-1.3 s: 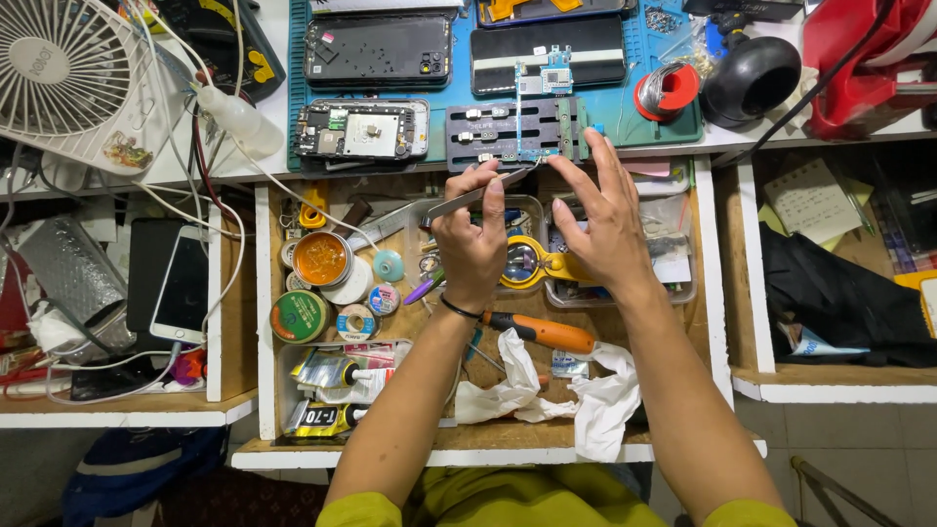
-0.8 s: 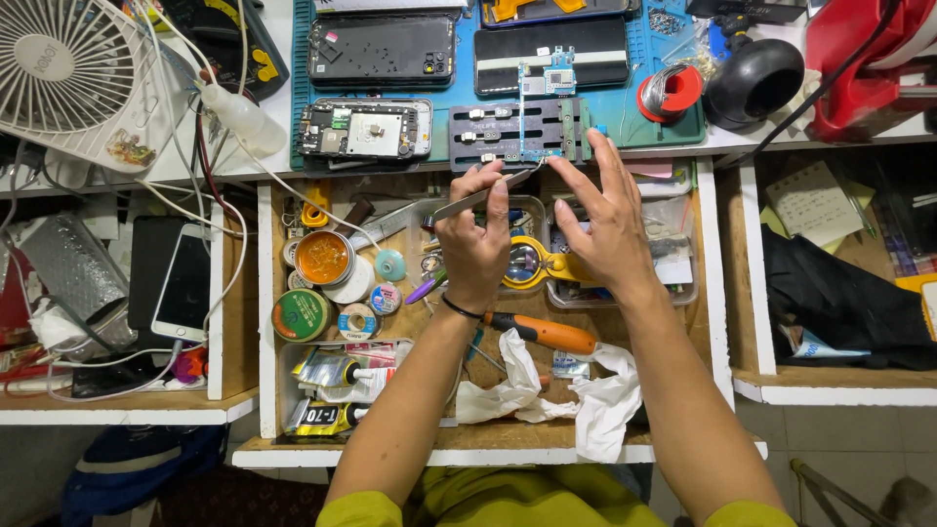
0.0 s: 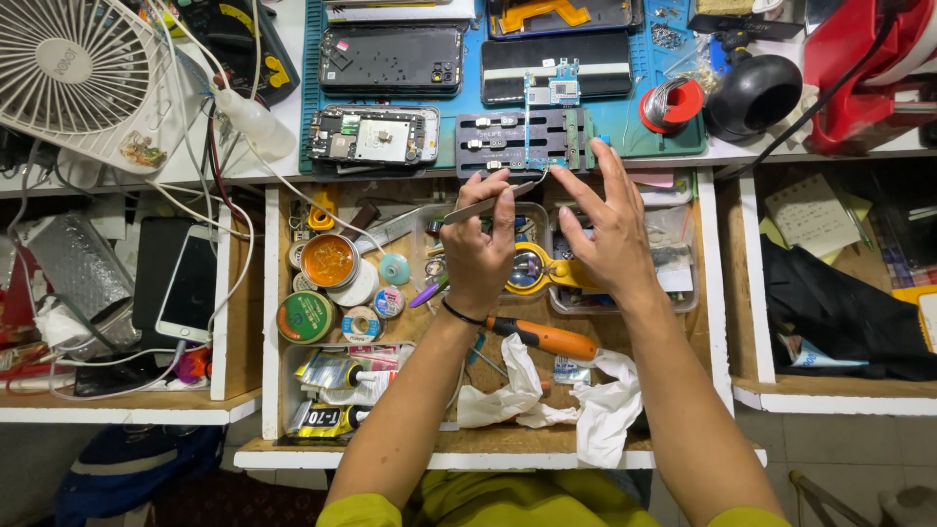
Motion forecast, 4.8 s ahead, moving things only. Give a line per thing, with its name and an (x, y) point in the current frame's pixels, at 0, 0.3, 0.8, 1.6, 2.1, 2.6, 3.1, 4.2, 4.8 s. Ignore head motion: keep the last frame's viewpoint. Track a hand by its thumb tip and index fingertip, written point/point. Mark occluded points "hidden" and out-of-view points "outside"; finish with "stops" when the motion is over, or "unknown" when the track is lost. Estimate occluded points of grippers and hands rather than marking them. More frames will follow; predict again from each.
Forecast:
metal tweezers: (495, 201) (494, 200) (495, 201) (292, 255) (288, 258) (274, 261) (262, 265) (497, 185) (499, 190)
left hand: (511, 191)/(507, 189) (510, 191)/(507, 190) (511, 192)/(508, 189) (306, 250)/(310, 261) (304, 256)/(306, 261) (287, 253)/(290, 255) (277, 255)/(280, 257) (508, 181)/(510, 175) (511, 184)/(513, 182)

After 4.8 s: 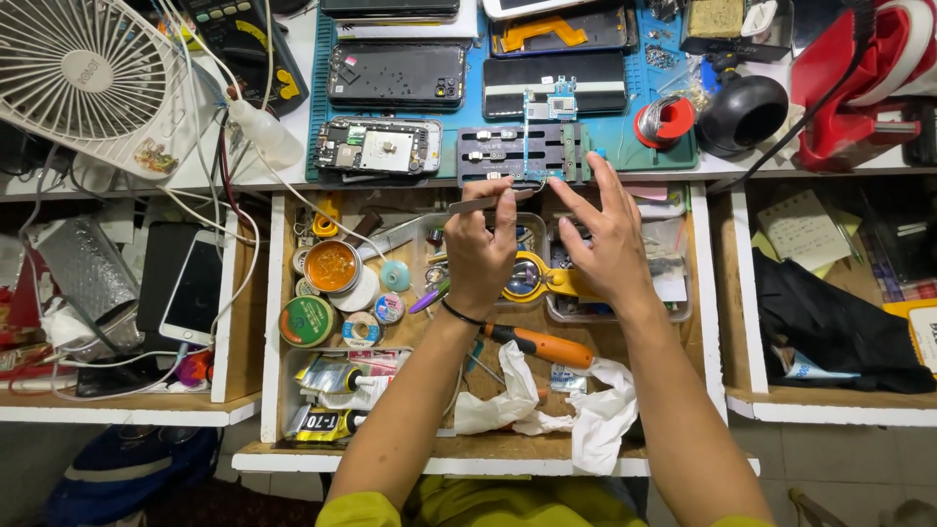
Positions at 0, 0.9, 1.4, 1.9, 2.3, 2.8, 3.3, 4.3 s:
metal tweezers: (496, 201) (496, 194) (496, 195) (482, 202) (272, 274) (291, 270) (287, 271) (245, 269)
left hand: (508, 195)/(510, 193) (510, 189)/(512, 187) (510, 189)/(511, 187) (496, 194)/(497, 192) (286, 262)/(296, 262) (304, 264)/(305, 265) (300, 265)/(301, 265) (265, 256)/(265, 260)

